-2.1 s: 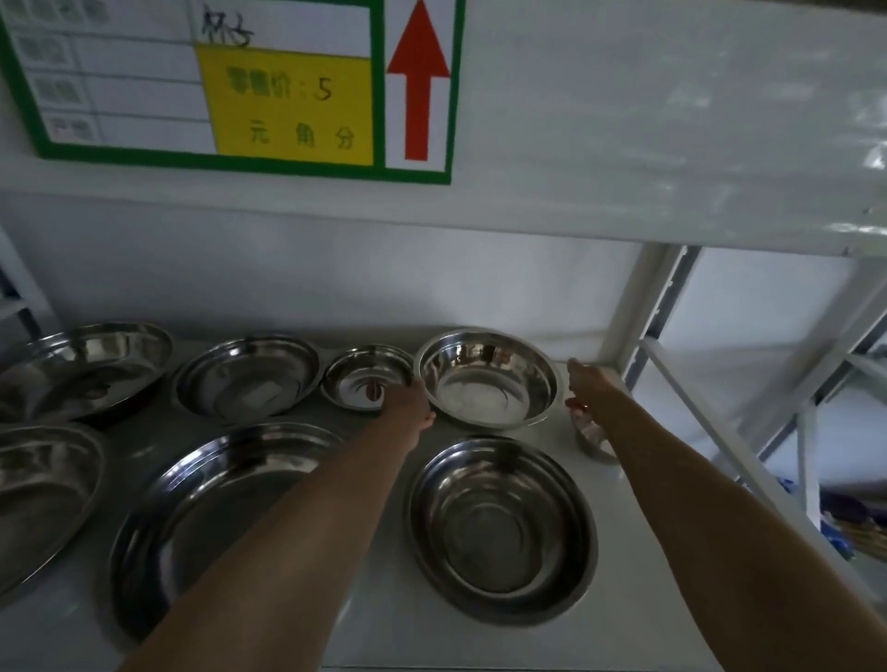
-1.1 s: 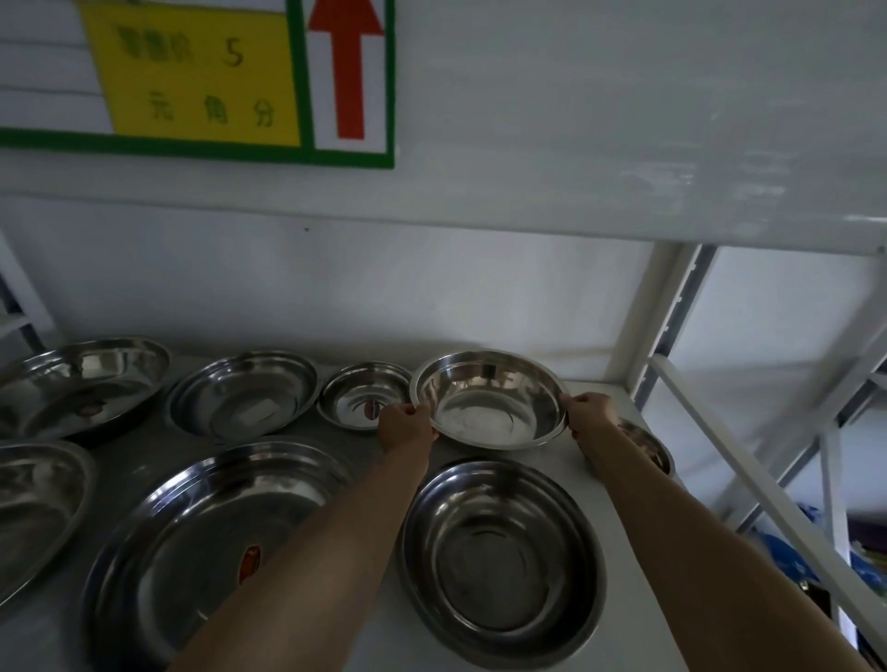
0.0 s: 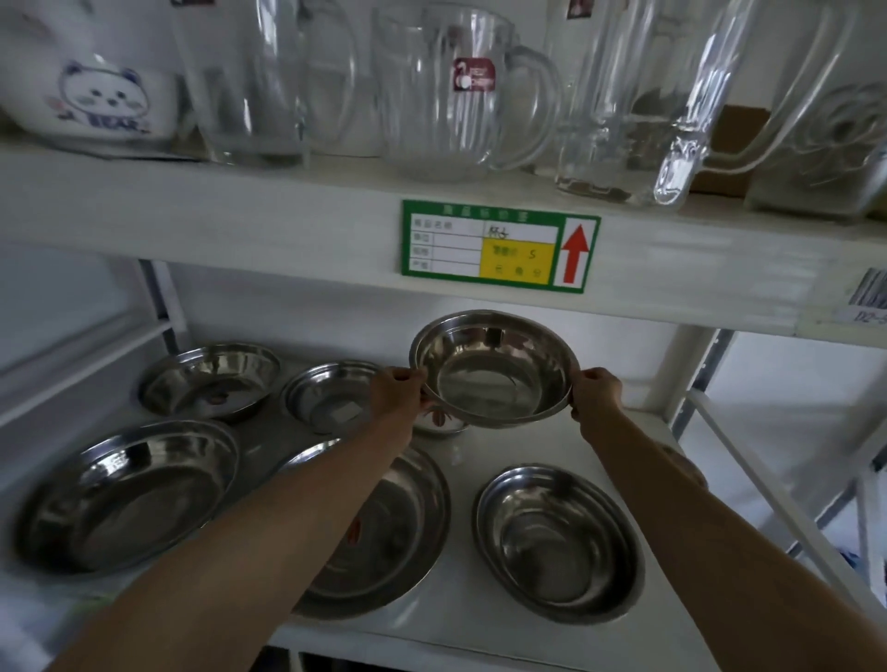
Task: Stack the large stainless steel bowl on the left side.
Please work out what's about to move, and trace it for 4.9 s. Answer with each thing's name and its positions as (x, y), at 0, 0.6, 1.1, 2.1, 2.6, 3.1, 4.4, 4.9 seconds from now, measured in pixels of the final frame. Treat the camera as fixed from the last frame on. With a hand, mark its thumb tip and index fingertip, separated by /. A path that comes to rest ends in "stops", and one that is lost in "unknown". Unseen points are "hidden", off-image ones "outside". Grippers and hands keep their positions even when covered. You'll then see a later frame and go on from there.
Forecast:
plain shiny steel bowl: (495, 369) (411, 355) (317, 357) (140, 436) (125, 479) (138, 487) (136, 498) (136, 498)
left hand: (425, 371)/(423, 376) (333, 362)/(331, 366) (225, 373)/(228, 378) (18, 473)/(12, 479) (1, 524)/outside (20, 536)/(5, 550) (2, 492)/(5, 521) (70, 395)/(81, 419)
right hand: (571, 373)/(568, 381) (493, 359)/(489, 362) (401, 349)/(400, 353) (243, 412)/(243, 421) (226, 444)/(234, 450) (238, 452)/(250, 459) (227, 428)/(249, 430) (231, 393)/(235, 412)

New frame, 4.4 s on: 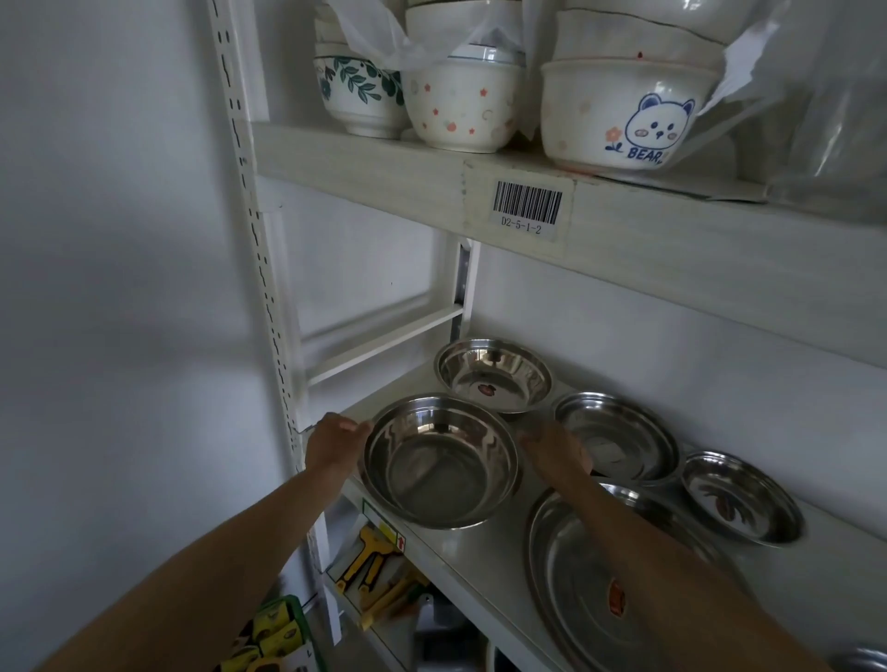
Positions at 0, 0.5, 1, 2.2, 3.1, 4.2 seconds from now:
steel bowl with red and black sticker: (492, 376) (492, 376) (492, 376) (488, 339) (463, 331) (431, 444)
left hand: (370, 420)/(366, 442) (415, 358)/(413, 379) (435, 366)/(431, 377) (447, 348)/(447, 348) (417, 347)/(417, 342) (369, 453)/(366, 452)
right hand: (520, 433)/(532, 440) (521, 397)/(521, 416) (517, 407)/(512, 410) (532, 381)/(522, 381) (523, 374)/(510, 382) (507, 472)/(502, 495)

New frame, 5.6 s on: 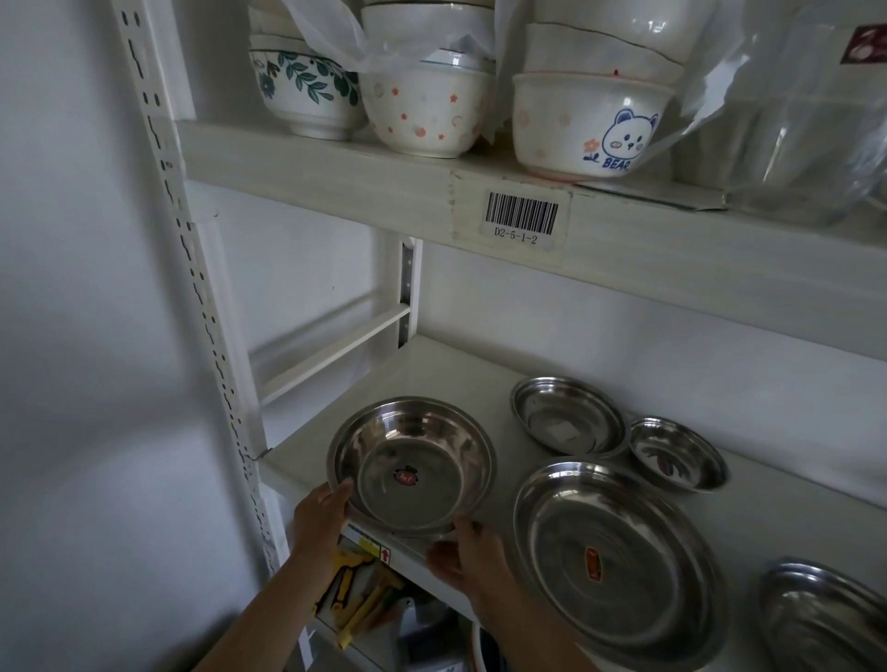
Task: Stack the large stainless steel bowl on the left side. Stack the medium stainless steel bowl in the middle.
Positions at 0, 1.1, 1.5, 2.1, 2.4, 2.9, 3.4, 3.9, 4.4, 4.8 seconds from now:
steel bowl with red and black sticker: (412, 464) (412, 452) (435, 421) (538, 429) (600, 454) (751, 531) (874, 622) outside outside (859, 604)
wide steel basin with orange sticker: (617, 561) (617, 561) (617, 561) (617, 561) (617, 561) (617, 561) (617, 561) (617, 561) (569, 529) (546, 516)
left hand: (354, 481)/(359, 494) (358, 479)/(354, 498) (380, 446)/(388, 452) (477, 443)/(488, 444) (536, 463)/(546, 462) (663, 529)/(660, 511) (730, 624)/(743, 639) outside (658, 663)/(666, 661) (621, 630)/(609, 611)
right hand: (447, 518)/(439, 537) (444, 492)/(442, 498) (473, 459)/(467, 463) (583, 473)/(570, 483) (648, 505)/(638, 509) (819, 615)/(787, 601) outside outside outside outside

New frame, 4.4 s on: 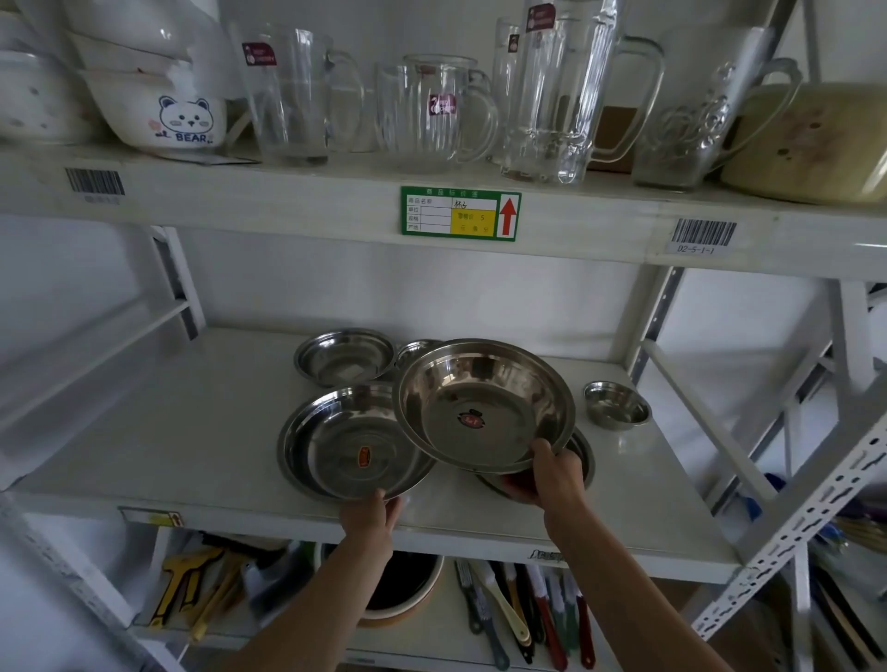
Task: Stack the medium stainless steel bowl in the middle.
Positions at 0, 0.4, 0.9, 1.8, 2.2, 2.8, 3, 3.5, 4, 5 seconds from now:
steel bowl with red and black sticker: (484, 406) (460, 400) (389, 400) (289, 423) (285, 431) (287, 431) stops
wide steel basin with orange sticker: (359, 443) (334, 439) (248, 427) (129, 433) (127, 427) stops
left hand: (384, 493)/(393, 491) (360, 485)/(356, 477) (270, 477)/(268, 470) (128, 477)/(132, 478) (122, 468)/(122, 470) (118, 468)/(121, 474) (113, 470)/(117, 477) (117, 458)/(136, 476) (160, 435)/(166, 458) (386, 398)/(398, 417)
right hand: (530, 449)/(520, 449) (504, 438)/(495, 440) (433, 434)/(432, 434) (338, 454)/(326, 463) (324, 460)/(314, 473) (328, 459)/(321, 469) (330, 459)/(324, 467) (334, 444)/(335, 470) (377, 423)/(373, 459) (479, 402)/(472, 428)

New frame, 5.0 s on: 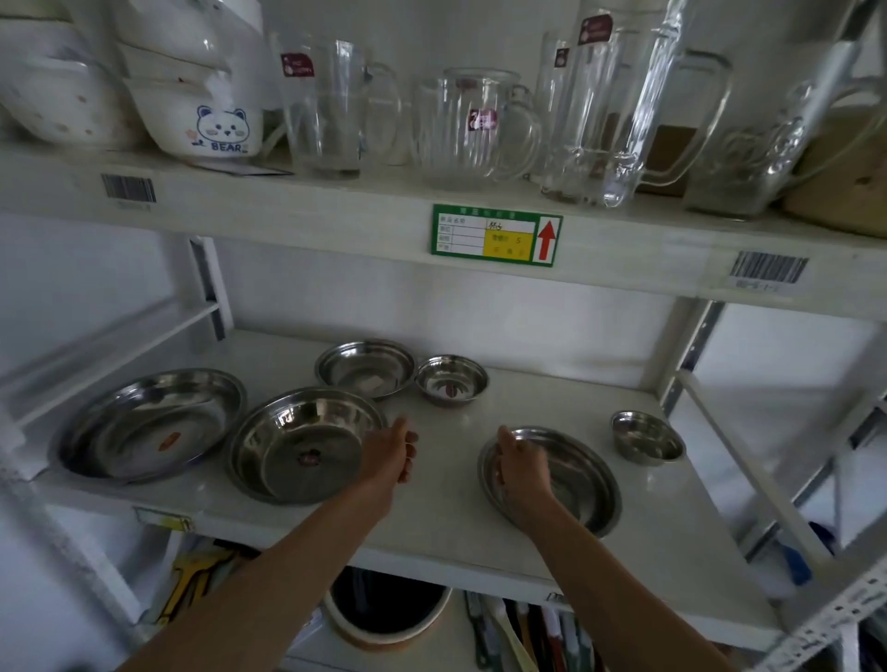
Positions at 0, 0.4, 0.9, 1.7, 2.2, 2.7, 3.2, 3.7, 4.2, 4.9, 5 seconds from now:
shallow steel bowl with white label: (366, 369) (366, 369) (366, 369) (366, 369) (366, 369) (366, 369) (366, 369) (366, 370) (366, 370) (367, 327) (373, 325)
left hand: (404, 417)/(416, 439) (451, 433)/(458, 453) (471, 443)/(461, 464) (480, 442)/(467, 461) (404, 370)/(404, 394) (335, 343)/(327, 363) (325, 354)/(313, 373) (327, 360)/(315, 374) (330, 367)/(325, 374) (329, 327)/(327, 332) (334, 324)/(333, 330)
right hand: (501, 428)/(493, 455) (508, 428)/(501, 463) (525, 432)/(518, 462) (560, 431)/(555, 461) (463, 399)/(454, 418) (415, 381)/(407, 394) (402, 384)/(397, 393) (397, 374)/(392, 390) (394, 382)/(391, 390) (406, 343)/(394, 353) (413, 341)/(401, 350)

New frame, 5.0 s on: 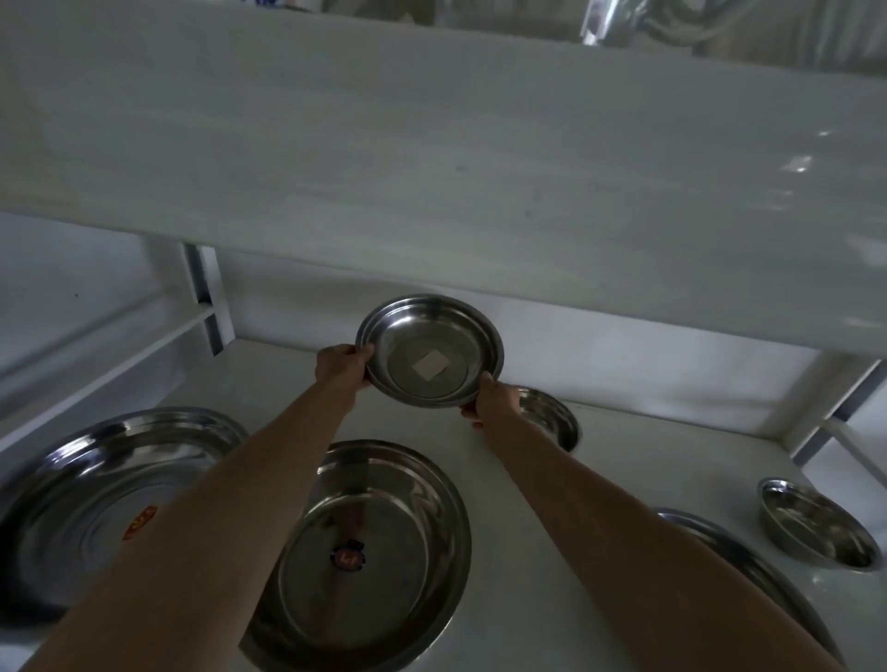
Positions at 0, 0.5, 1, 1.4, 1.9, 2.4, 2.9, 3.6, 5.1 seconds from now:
shallow steel bowl with white label: (430, 351) (493, 371) (595, 415) (689, 485) (731, 586) (737, 625) (726, 625) (650, 598) (606, 637)
medium plain steel bowl: (741, 571) (741, 571) (741, 571) (741, 571) (741, 571) (741, 571) (741, 571) outside hidden
left hand: (375, 348)/(371, 354) (432, 366)/(427, 373) (526, 405)/(518, 413) (617, 485)/(614, 491) (656, 576)/(633, 588) (659, 610)/(627, 605) (648, 624)/(604, 594) (566, 612)/(568, 626) (533, 636)/(525, 657)
right hand: (487, 376)/(472, 390) (557, 403)/(536, 418) (675, 453)/(653, 484) (795, 529)/(759, 551) (864, 647)/(845, 639) outside/(850, 669) outside (741, 652)/(729, 657) (724, 630)/(719, 639)

